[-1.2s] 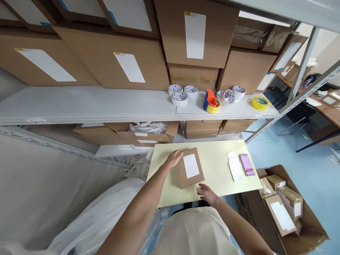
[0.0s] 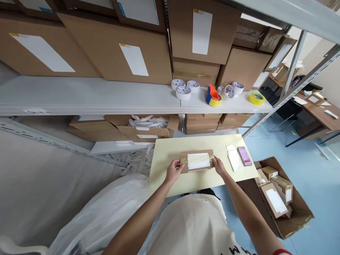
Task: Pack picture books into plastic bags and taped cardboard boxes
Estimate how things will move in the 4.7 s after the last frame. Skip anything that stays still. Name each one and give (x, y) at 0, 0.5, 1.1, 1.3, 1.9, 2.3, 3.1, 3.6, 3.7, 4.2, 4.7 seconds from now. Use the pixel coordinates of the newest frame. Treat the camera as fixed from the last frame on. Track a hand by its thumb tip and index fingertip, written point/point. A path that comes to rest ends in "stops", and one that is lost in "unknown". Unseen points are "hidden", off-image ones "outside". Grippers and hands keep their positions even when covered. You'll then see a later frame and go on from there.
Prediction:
white adhesive shipping label: hidden hidden hidden hidden (232, 157) (232, 158) (222, 147) (217, 148) (217, 147) (217, 148) (220, 153)
white folded label sheet: (235, 161) (235, 161) (235, 161) (235, 161) (235, 161) (233, 159) (235, 155) (230, 156) stops
left hand: (183, 163)/(180, 161) (188, 166)/(189, 161) (221, 162)/(219, 159) (231, 167)/(231, 165) (233, 164)/(232, 165) (232, 160)/(233, 161) (222, 142)/(219, 144) (232, 151)/(232, 155) stops
right hand: (213, 157)/(210, 157) (208, 166)/(208, 158) (233, 169)/(229, 159) (235, 170)/(230, 161) (236, 166)/(231, 165) (236, 161)/(233, 163) (234, 150)/(232, 154) (233, 153)/(231, 157) (234, 153)/(231, 157) (234, 154)/(231, 158) (232, 155)/(230, 154)

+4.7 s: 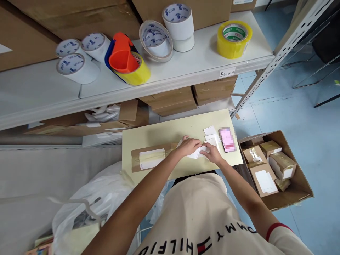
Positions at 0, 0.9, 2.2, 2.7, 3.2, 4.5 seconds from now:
white adhesive shipping label: (186, 147) (185, 140) (135, 182) (124, 212) (124, 215) (107, 205)
white folded label sheet: (200, 151) (209, 150) (211, 152) stops
left hand: (199, 144)/(200, 149) (185, 133)/(185, 136) (112, 217)/(124, 205) (78, 249)/(101, 230) (78, 253)/(104, 232) (86, 252)/(97, 246)
right hand: (201, 150)/(201, 148) (210, 147)/(209, 141) (119, 218)/(111, 214) (105, 234)/(99, 230) (102, 238)/(98, 235) (90, 249)/(103, 235)

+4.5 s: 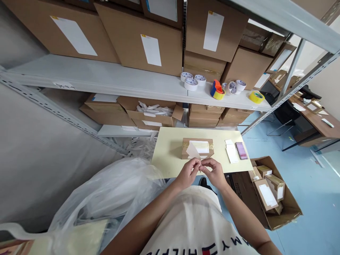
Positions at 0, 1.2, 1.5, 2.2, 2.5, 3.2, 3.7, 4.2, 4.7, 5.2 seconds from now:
white adhesive shipping label: (194, 152) (216, 150) (216, 148) (216, 142) (204, 147) (190, 141) (199, 152) (199, 146) stops
white label backing paper: hidden (192, 155) (189, 153) (154, 132) (164, 124) stops
left hand: (202, 163)/(199, 168) (194, 146)/(191, 149) (191, 144)/(189, 147) (153, 128)/(152, 129) (156, 106)/(156, 106) (182, 143)/(181, 146) (191, 151)/(189, 156) (191, 146)/(187, 142) (188, 148)/(186, 144) (196, 151)/(198, 144)
right hand: (199, 166)/(200, 164) (224, 149)/(224, 153) (226, 148)/(225, 151) (219, 143)/(219, 147) (211, 147)/(211, 152) (195, 149)/(199, 141) (209, 151)/(209, 153) (207, 145)/(207, 146) (207, 150)/(205, 149) (199, 152)/(199, 144)

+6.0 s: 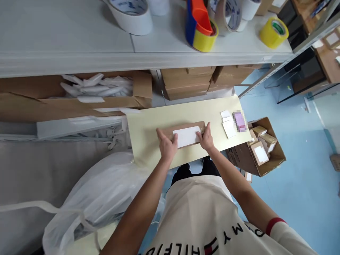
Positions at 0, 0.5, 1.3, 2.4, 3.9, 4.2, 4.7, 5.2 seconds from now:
small taped cardboard box: (184, 135) (226, 139) (269, 137) (260, 135) stops
white adhesive shipping label: (186, 136) (244, 139) (275, 135) hidden hidden hidden hidden hidden
left hand: (176, 134)/(160, 128) (235, 130)/(225, 122) (275, 135)/(267, 126) (198, 158)/(194, 153) outside outside outside outside
right hand: (197, 131)/(207, 122) (257, 141)/(259, 134) (280, 139)/(283, 138) (224, 126)/(222, 120) outside outside outside unknown

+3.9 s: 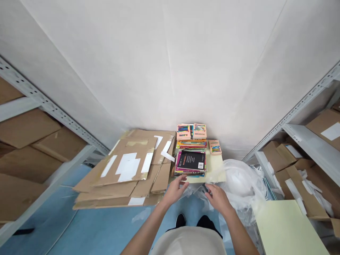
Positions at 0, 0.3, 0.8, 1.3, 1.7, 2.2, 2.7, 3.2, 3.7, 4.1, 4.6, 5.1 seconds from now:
peach picture book: (200, 131) (200, 131) (199, 128) (201, 132) (210, 150) (254, 209) outside outside outside outside outside outside
left hand: (188, 181)/(188, 176) (190, 164)/(189, 161) (198, 138)/(193, 133) (201, 144)/(197, 139) (201, 147)/(200, 144) (247, 198)/(242, 200) outside outside outside outside outside outside
right hand: (207, 192)/(203, 186) (205, 170)/(202, 164) (203, 139)/(204, 136) unknown

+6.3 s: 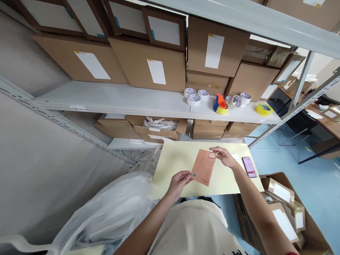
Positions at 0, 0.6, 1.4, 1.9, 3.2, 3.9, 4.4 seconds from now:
peach picture book: (203, 167) (215, 158) (220, 160) (208, 160) (171, 154) (170, 153) (169, 148)
left hand: (191, 175)/(190, 174) (206, 170)/(204, 167) (211, 167)/(208, 165) (200, 173)/(196, 167) (167, 166)/(167, 164) (167, 166)/(165, 161) (189, 138)/(187, 134)
right hand: (212, 155)/(210, 150) (215, 150)/(214, 151) (226, 170)/(224, 164) (214, 171)/(213, 166) (178, 165)/(179, 159) (178, 164)/(179, 159) (212, 129)/(212, 128)

